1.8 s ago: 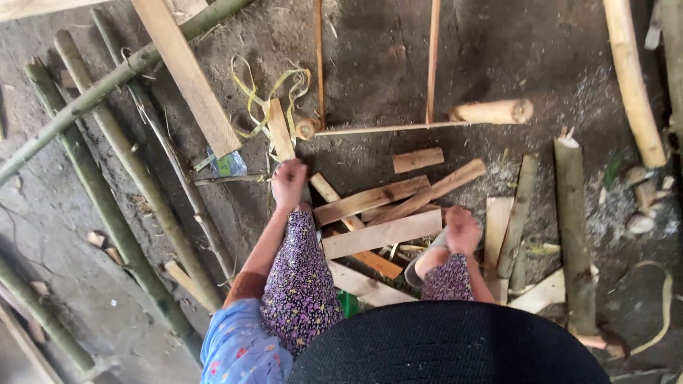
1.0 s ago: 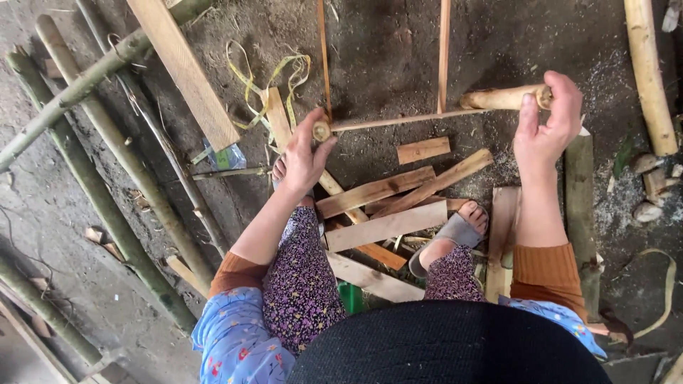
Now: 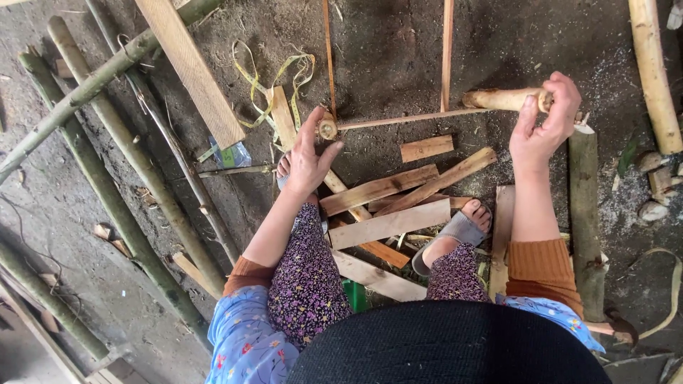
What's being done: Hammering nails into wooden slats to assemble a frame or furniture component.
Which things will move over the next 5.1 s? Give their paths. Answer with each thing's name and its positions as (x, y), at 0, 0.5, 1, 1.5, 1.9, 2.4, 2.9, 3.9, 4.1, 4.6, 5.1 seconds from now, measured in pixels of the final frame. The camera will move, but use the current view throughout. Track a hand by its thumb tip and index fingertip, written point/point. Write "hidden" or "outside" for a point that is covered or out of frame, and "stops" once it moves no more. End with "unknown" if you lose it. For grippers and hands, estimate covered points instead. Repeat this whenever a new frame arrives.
claw hammer with black grip: (592, 327) (592, 327) (592, 327) (592, 327) (592, 327) (566, 319) (566, 324) (523, 196) (542, 192) (536, 173) (498, 171)
wooden frame of round posts and thin slats: (411, 118) (408, 115) (419, 114) (457, 121) stops
left hand: (342, 141)/(316, 109) (338, 144)/(309, 112) (378, 173)/(377, 162) (425, 159)/(435, 152) (423, 173)/(432, 171) (389, 208)/(406, 196) (395, 206)/(402, 198) (514, 99)/(525, 77) (516, 97)/(527, 76) (508, 97)/(518, 76) (512, 99)/(526, 81)
right hand: (535, 90)/(543, 84) (534, 86)/(543, 82) (538, 83)/(548, 78) (535, 103)/(576, 77) (566, 276)/(591, 283) (537, 316)/(566, 323) (556, 317)/(563, 318) (497, 202)/(497, 198) (510, 196)/(506, 184) (511, 171)/(503, 175) (470, 162)/(472, 160)

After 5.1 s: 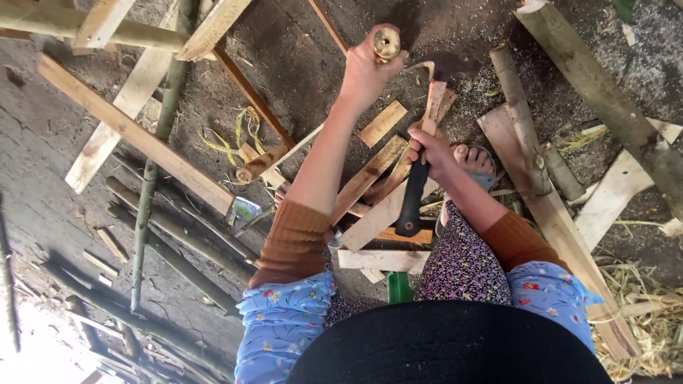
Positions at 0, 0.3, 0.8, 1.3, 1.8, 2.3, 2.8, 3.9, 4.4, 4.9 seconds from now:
claw hammer with black grip: (427, 133) (423, 129) (418, 129) (436, 123) (437, 120) (440, 119) (442, 117) (439, 120) (435, 117) (425, 119)
wooden frame of round posts and thin slats: (314, 133) (314, 133) (314, 133) (314, 133) (314, 133) (314, 133) (314, 133) (332, 123) (320, 129) (318, 135)
left hand: (400, 57)/(397, 34) (401, 56)/(397, 34) (401, 57)/(397, 35) (400, 59)/(398, 36) (399, 58)/(399, 38) (398, 56)/(398, 38) (398, 57)/(396, 43) (409, 41)/(403, 39) (406, 45)/(402, 45) (408, 53)/(396, 37)
right hand: (411, 131)/(413, 128) (405, 126)/(408, 123) (398, 132)/(403, 129) (417, 132)/(422, 128) (422, 133)/(423, 128) (427, 131)/(428, 127) (430, 132)/(430, 124) (427, 136)/(428, 132) (430, 140)/(432, 133) (425, 139)/(426, 129)

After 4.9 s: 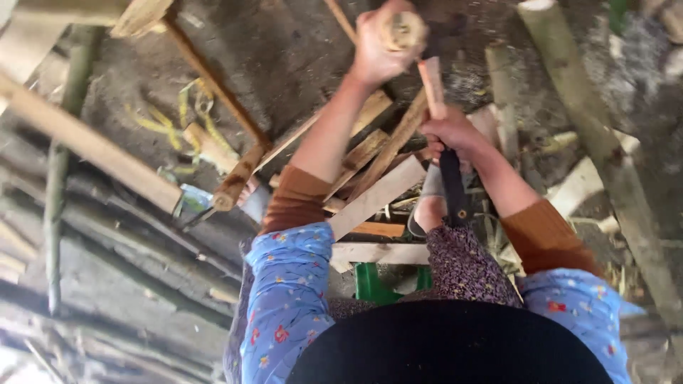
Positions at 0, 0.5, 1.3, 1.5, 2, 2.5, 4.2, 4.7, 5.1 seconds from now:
wooden frame of round posts and thin slats: (309, 123) (276, 160) (336, 94) stops
left hand: (425, 38)/(418, 18) (411, 76)/(393, 18) (264, 178)/(245, 168) (269, 171)/(242, 154) (251, 171)/(251, 151) (264, 193)/(258, 191) (369, 13)/(367, 27) unknown
right hand: (422, 133)/(424, 123) (416, 133)/(418, 126) (417, 131)/(418, 122) (417, 129)/(420, 122) (418, 129)/(421, 121) (420, 128)/(426, 121) (432, 128)/(426, 109) (432, 128)/(427, 113) (438, 128)/(434, 106)

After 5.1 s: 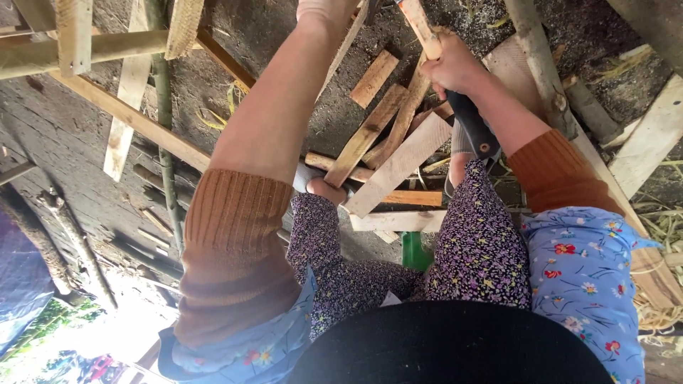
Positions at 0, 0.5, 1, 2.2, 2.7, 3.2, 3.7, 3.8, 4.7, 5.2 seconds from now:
claw hammer with black grip: (434, 53) (436, 55) (435, 48) (489, 48) (495, 91) (488, 114) (487, 116) (492, 111) (513, 116) (502, 128)
right hand: (431, 73)/(428, 48) (429, 70)/(428, 47) (436, 61)/(437, 36) (502, 70)/(490, 41) (480, 108)/(477, 96) (471, 134)/(471, 120) (470, 134)/(469, 118) (476, 126)/(475, 111) (493, 132)/(491, 119) (484, 144)/(484, 131)

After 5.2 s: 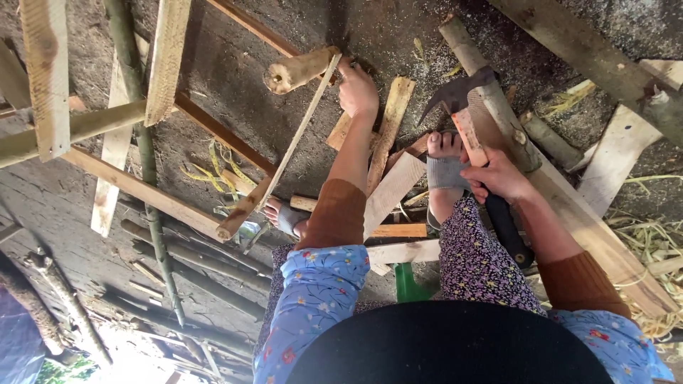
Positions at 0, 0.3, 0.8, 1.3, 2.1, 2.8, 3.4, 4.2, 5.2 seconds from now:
claw hammer with black grip: (478, 159) (480, 162) (481, 163) (481, 163) (479, 146) (389, 111) (386, 111) (390, 110) (373, 125)
left hand: (355, 66)/(344, 58) (353, 65)/(342, 63) (351, 69)/(342, 65) (350, 67)/(337, 59) (371, 106)/(363, 112) (323, 62)/(305, 43) stops
right hand: (464, 175)/(462, 163) (465, 176)/(464, 166) (467, 177)/(465, 167) (468, 180)/(467, 169) (463, 161)/(462, 149) (377, 122)/(376, 112) (374, 121)/(376, 114) (377, 125)/(376, 115) (365, 140)/(363, 125)

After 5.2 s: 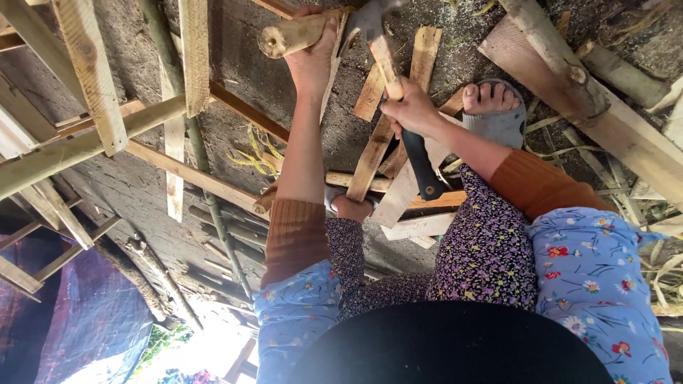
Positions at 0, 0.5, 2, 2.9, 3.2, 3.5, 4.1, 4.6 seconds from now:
claw hammer with black grip: (396, 94) (406, 87) (445, 96) (448, 104) (455, 103) (459, 95) (457, 88) (450, 91)
left hand: (336, 24)/(318, 9) (337, 26)/(319, 8) (243, 208)/(232, 210) (315, 175)/(302, 175) (313, 178)/(305, 180) (307, 178)/(304, 180) (320, 190)/(314, 189) (326, 188)/(329, 193)
right hand: (387, 111)/(385, 94) (389, 98)/(395, 87) (434, 106)/(431, 92) (437, 113)/(435, 99) (441, 108)/(443, 95) (442, 102)/(445, 88) (439, 98)/(442, 83) (438, 101)/(438, 89)

